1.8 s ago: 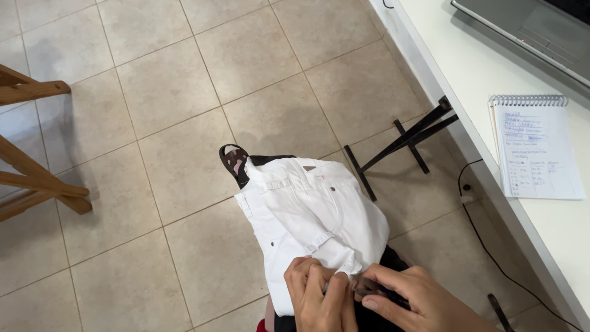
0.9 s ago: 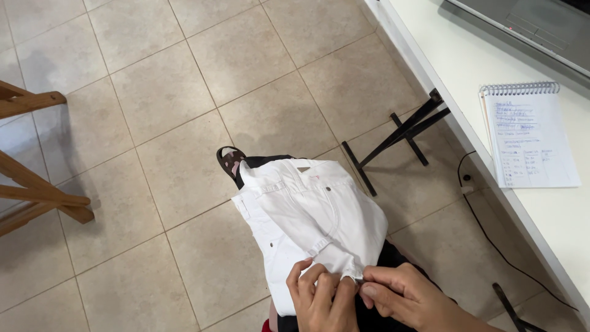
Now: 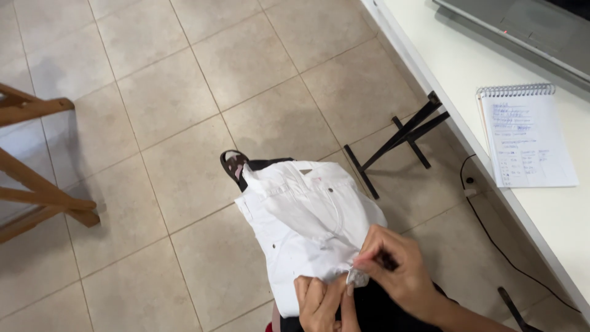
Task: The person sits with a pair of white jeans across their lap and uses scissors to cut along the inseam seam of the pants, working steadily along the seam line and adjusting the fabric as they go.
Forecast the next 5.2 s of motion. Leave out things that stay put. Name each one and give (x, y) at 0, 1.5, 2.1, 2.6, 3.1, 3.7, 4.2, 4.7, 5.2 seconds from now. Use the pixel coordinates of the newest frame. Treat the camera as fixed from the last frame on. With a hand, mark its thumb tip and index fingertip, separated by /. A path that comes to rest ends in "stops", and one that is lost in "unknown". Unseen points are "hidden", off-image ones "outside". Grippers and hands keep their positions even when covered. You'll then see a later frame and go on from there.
small dark scissors (thread snips): (387, 261) (371, 290) (370, 287) (369, 287) (385, 286) (380, 274) (381, 251) (372, 292) (373, 291)
left hand: (348, 280)/(355, 273) (346, 271)/(352, 276) (356, 276)/(362, 282) (354, 277)/(359, 282) (352, 280)/(358, 283) (341, 270)/(341, 276) (352, 274)/(351, 275) (349, 270)/(352, 273) (354, 279)/(360, 283)
right hand: (356, 263)/(362, 268) (363, 299)/(360, 301) (371, 291)/(365, 307) (366, 293)/(378, 315) (363, 279)/(357, 281) (350, 273)/(346, 269) (354, 265)/(358, 266) (363, 302)/(357, 294) (372, 297)/(365, 314)

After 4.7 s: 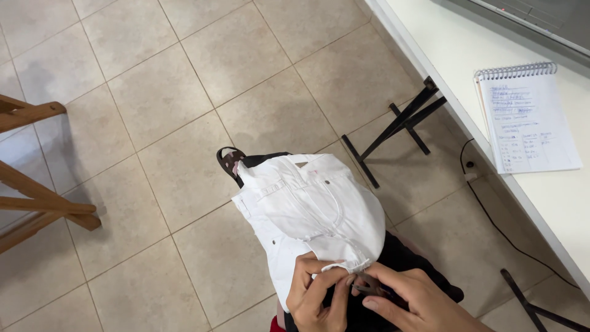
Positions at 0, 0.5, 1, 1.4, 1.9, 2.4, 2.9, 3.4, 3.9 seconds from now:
small dark scissors (thread snips): (372, 287) (373, 286) (373, 284) (374, 287) (378, 290) (386, 288) (385, 266) (394, 250) (371, 280)
left hand: (347, 267)/(350, 271) (352, 276)/(359, 280) (354, 275)/(361, 280) (351, 286)/(357, 284) (359, 287)/(361, 287) (357, 275)/(354, 282) (349, 272)/(350, 272) (346, 263)/(346, 268) (349, 265)/(352, 273)
right hand: (363, 298)/(357, 289) (372, 293)/(365, 310) (369, 290)/(365, 304) (372, 296)/(381, 316) (377, 296)/(384, 316) (380, 297)/(373, 300) (356, 264)/(360, 270) (399, 259)/(372, 244) (367, 288)/(356, 285)

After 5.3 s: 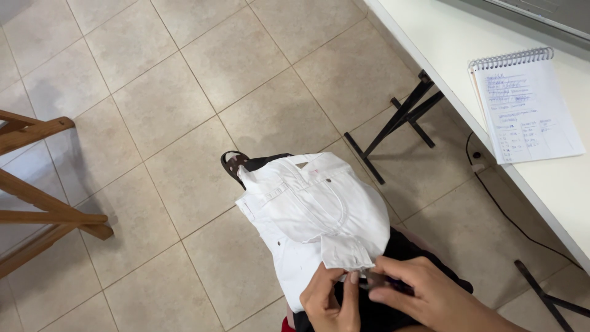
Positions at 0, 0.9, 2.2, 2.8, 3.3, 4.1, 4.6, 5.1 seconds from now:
small dark scissors (thread snips): (378, 281) (383, 250) (368, 270) (385, 266) (373, 300) (380, 316) (383, 302) (376, 320)
left hand: (351, 270)/(354, 274) (352, 265)/(356, 271) (354, 268)/(357, 277) (352, 276)/(356, 274) (332, 277)/(340, 276) (328, 286)/(317, 257) (335, 297)/(292, 268) (358, 306)/(349, 305)
right hand: (369, 293)/(383, 297) (354, 255)/(362, 261) (368, 274)/(375, 292) (354, 271)/(364, 272) (363, 290)/(349, 282) (366, 306)/(357, 306) (360, 306)/(365, 313) (357, 322)/(345, 304)

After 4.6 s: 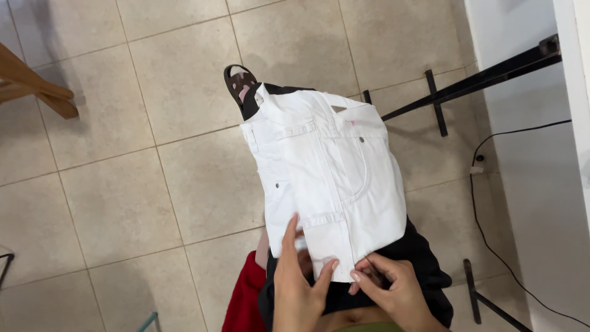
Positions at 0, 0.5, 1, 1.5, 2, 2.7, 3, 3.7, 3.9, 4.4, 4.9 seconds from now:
small dark scissors (thread snips): (378, 276) (373, 294) (398, 275) (397, 274) (424, 308) outside (387, 326) stops
left hand: (335, 259)/(295, 216) (361, 277)/(349, 272) (361, 260)/(349, 271) (368, 281)/(364, 285) (380, 288)/(384, 290) (376, 296)/(377, 301) (374, 297)/(377, 298) stops
right hand: (353, 273)/(355, 281) (350, 290)/(344, 270) (386, 270)/(376, 275) (373, 278)/(383, 287) (426, 300)/(400, 309) (381, 306)/outside (381, 303)/outside (378, 307)/outside (377, 309)/outside (378, 306)/outside (377, 303)/outside

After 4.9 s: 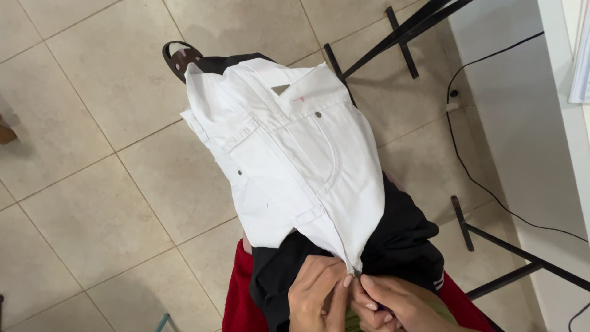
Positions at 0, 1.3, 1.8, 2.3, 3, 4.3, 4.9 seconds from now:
small dark scissors (thread snips): (372, 296) hidden hidden (400, 284) (372, 277) (375, 290) (386, 280)
left hand: (349, 272)/(355, 272) (343, 262)/(350, 275) (357, 252)/(360, 259) (370, 259)/(377, 256) (360, 265)/(363, 264) (353, 265)/(360, 268) (347, 264)/(354, 266)
right hand: (361, 274)/(371, 308) (356, 259)/(349, 256) (365, 253)/(360, 259) (390, 297)/(387, 306) (370, 286)/(367, 301) (369, 275)/(380, 304) (380, 284)/(378, 296)

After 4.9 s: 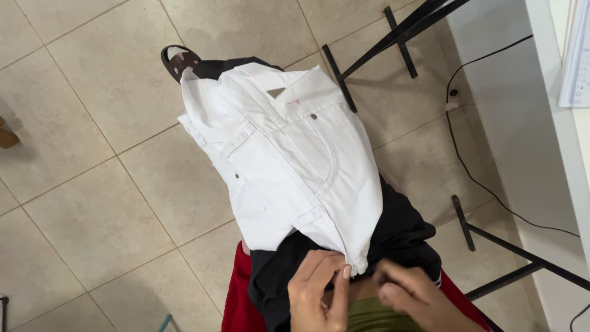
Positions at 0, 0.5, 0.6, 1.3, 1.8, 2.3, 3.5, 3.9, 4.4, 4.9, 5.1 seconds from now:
small dark scissors (thread snips): (385, 281) (379, 241) (382, 242) (426, 249) (374, 288) (374, 283) (369, 281) (367, 277) (373, 259) (380, 241) (377, 243)
left hand: (345, 266)/(352, 267) (344, 268)/(353, 281) (346, 267)/(352, 283) (351, 261)/(354, 260) (348, 265)/(351, 263) (347, 264)/(352, 261) (345, 264)/(353, 264) (338, 266)/(348, 270) (343, 261)/(351, 267) (335, 258)/(342, 264) (340, 246)/(340, 248)
right hand: (379, 285)/(377, 297) (356, 256)/(362, 262) (359, 256)/(373, 268) (409, 257)/(388, 254) (367, 286)/(361, 294) (375, 272)/(362, 289) (368, 267)/(365, 295) (361, 262)/(368, 290) (373, 257)/(364, 250) (354, 245)/(362, 249) (351, 245)/(358, 250)

